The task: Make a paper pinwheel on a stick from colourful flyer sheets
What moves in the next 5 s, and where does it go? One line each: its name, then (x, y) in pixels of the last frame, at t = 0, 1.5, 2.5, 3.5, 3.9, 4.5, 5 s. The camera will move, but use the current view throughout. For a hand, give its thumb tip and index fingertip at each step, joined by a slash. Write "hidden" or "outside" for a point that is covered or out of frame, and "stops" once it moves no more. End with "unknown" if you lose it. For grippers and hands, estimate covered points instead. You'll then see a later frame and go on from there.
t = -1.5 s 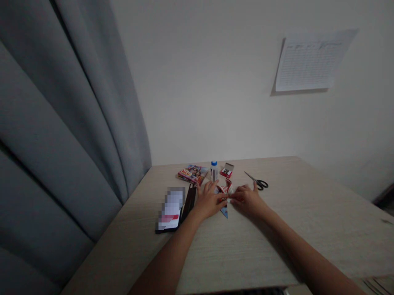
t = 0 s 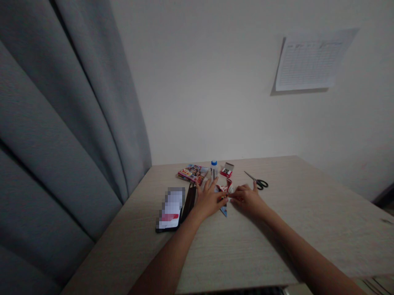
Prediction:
left hand: (229, 200)/(229, 195) (227, 199)/(227, 193) (229, 203)/(229, 197) (221, 197)/(223, 189) (218, 199)/(219, 194) (216, 206)/(216, 192) (218, 204)/(217, 195)
right hand: (232, 199)/(228, 198) (232, 199)/(229, 198) (234, 199)/(228, 197) (238, 199)/(228, 198) (239, 194)/(232, 190) (241, 191)/(234, 187) (233, 182)/(229, 181)

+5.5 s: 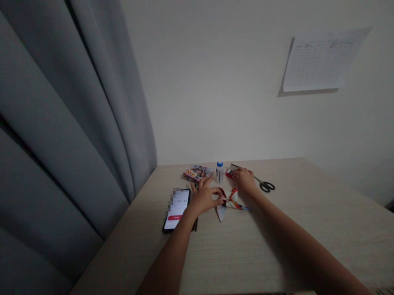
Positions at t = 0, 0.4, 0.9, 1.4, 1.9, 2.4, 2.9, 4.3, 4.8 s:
right hand: (233, 176)/(231, 175) (236, 180)/(232, 180) (236, 179)/(234, 181) (233, 180)/(230, 177) (232, 179)/(232, 180) (232, 180)/(230, 180) (234, 179)/(232, 180) (235, 178)/(233, 176) (236, 186)/(234, 185)

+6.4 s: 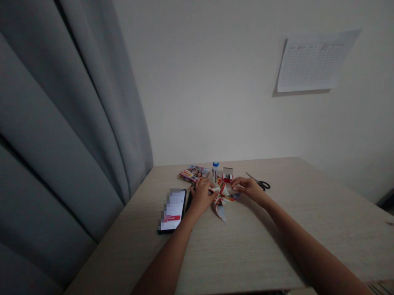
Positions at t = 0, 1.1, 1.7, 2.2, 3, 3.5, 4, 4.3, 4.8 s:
small push pin: (233, 187) (227, 192) stops
left hand: (216, 193)/(214, 189) (219, 192)/(216, 187) (220, 194)/(218, 192) (221, 197)/(217, 186) (221, 199)/(219, 192) stops
right hand: (233, 189)/(233, 190) (228, 195)/(227, 195) (228, 196)/(226, 196) (228, 193)/(228, 194) (227, 197)/(224, 194) stops

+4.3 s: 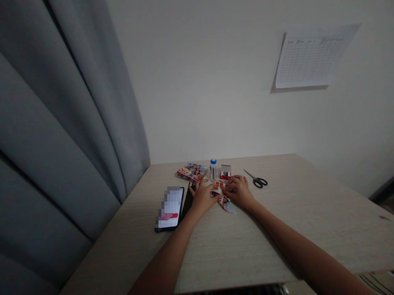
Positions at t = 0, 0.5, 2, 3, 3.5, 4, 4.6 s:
left hand: (219, 198)/(217, 189) (219, 198)/(217, 189) (220, 198)/(217, 189) (217, 192)/(216, 192) (217, 189)/(217, 187) stops
right hand: (224, 193)/(224, 192) (225, 193)/(225, 193) (225, 194)/(224, 192) (225, 195)/(224, 187) (223, 193)/(226, 188) (224, 190)/(227, 181) (224, 192)/(223, 192)

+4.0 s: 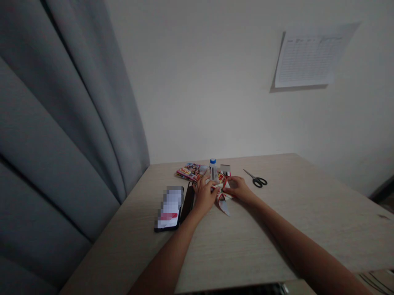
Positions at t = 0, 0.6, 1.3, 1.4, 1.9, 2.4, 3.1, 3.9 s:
right hand: (224, 190)/(227, 181) (224, 192)/(223, 192) (223, 193)/(222, 192) (223, 193)/(223, 192) (223, 192)/(223, 191) (223, 191)/(225, 181) (223, 194)/(222, 193) (222, 192)/(224, 193)

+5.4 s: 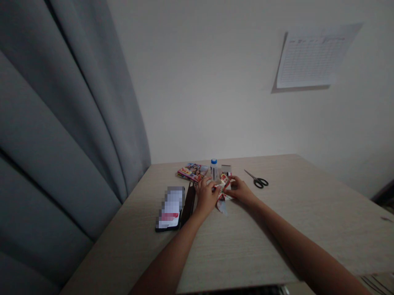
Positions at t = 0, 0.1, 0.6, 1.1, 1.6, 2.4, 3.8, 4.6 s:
right hand: (224, 191)/(226, 181) (224, 192)/(224, 183) (225, 191)/(223, 184) (225, 192)/(222, 184) (225, 194)/(224, 183) (223, 196)/(223, 193) stops

